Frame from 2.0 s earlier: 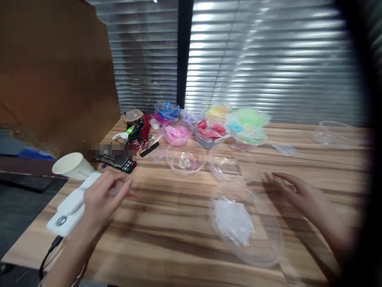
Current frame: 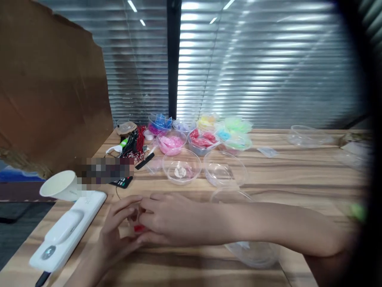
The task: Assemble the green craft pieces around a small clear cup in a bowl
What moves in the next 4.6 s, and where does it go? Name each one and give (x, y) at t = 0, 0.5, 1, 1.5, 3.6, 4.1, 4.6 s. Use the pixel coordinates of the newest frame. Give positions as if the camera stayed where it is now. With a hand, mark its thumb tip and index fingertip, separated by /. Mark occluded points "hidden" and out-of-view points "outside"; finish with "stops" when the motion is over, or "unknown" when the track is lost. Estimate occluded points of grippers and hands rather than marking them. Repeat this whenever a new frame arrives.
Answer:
small zip bag of red pieces: (139, 226) (173, 235) (220, 227) (273, 239) (212, 136) stops
clear bowl of empty zip bags: (249, 246) (249, 246) (249, 246) (249, 246) (249, 246) (249, 246) (252, 225)
left hand: (143, 230)/(134, 209) (160, 219)/(161, 218) (194, 220)/(198, 227) (269, 233)/(243, 239) unknown
right hand: (137, 245)/(137, 226) (168, 220)/(156, 212) (227, 212)/(220, 216) (281, 250)/(266, 251) unknown

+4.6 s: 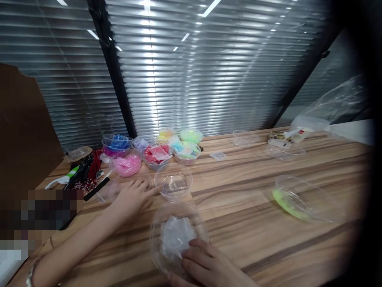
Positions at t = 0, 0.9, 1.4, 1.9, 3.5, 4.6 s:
clear bowl of empty zip bags: (178, 239) (207, 174) stops
empty clear plastic bowl: (128, 187) (110, 235) (90, 223) (119, 194) (103, 196) (103, 196)
empty clear plastic bowl: (174, 181) (171, 249) (145, 205) (163, 190) (157, 184) (157, 184)
clear bowl of green pieces: (300, 199) hidden hidden (149, 252) (143, 252) (143, 252)
left hand: (150, 195)/(161, 186) (138, 261)/(148, 246) (126, 225)/(128, 215) (146, 205)/(149, 196) (149, 202)/(160, 181) (149, 223)/(163, 209)

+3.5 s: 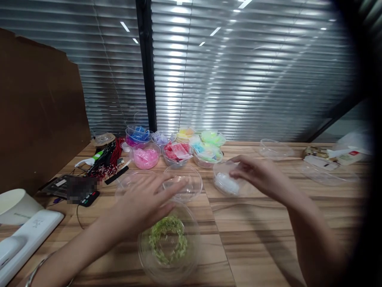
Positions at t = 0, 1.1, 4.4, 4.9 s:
small clear zip bag: hidden (200, 244) (168, 195) (159, 203)
left hand: (170, 200)/(186, 181) (173, 223)/(190, 211) (177, 211)/(173, 183) (164, 220)/(167, 194)
right hand: (230, 172)/(227, 164) (212, 233)/(207, 207) (173, 220)/(166, 230) (176, 220)/(167, 223)

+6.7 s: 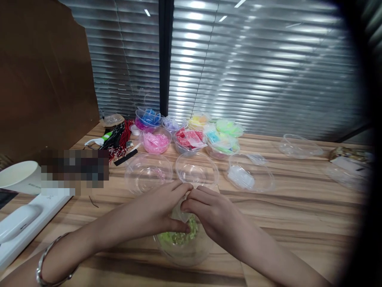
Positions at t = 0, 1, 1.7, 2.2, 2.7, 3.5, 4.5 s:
left hand: (190, 228)/(193, 206) (189, 228)/(197, 200) (191, 231)/(199, 202) (191, 232)/(197, 206) (191, 230)/(199, 201) (190, 232)/(196, 205) (191, 238)/(202, 202)

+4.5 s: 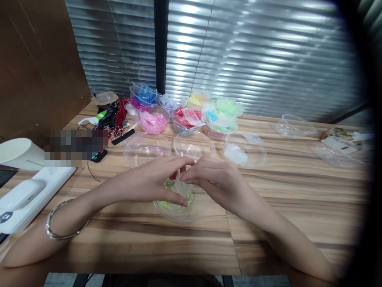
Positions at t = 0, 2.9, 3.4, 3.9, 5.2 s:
small clear zip bag: (181, 186) (180, 181) (180, 180) (176, 176) (175, 185)
left hand: (187, 202)/(198, 173) (182, 195)/(189, 164) (182, 195)/(188, 164) (178, 187)/(190, 159) (178, 201)/(195, 172)

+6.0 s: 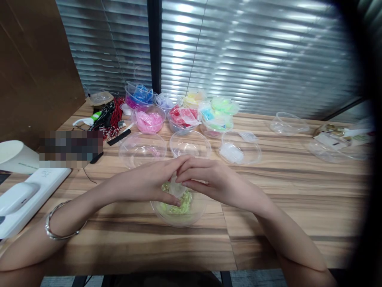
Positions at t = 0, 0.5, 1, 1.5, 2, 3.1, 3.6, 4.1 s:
left hand: (181, 205)/(198, 164) (181, 202)/(194, 152) (182, 203)/(196, 153) (181, 203)/(196, 154) stops
right hand: (185, 184)/(176, 187) (186, 184)/(174, 183) (185, 183)/(178, 184) (186, 185)/(169, 179) (193, 185)/(168, 180) (189, 187)/(167, 183) (192, 186)/(168, 182) (187, 186)/(170, 184)

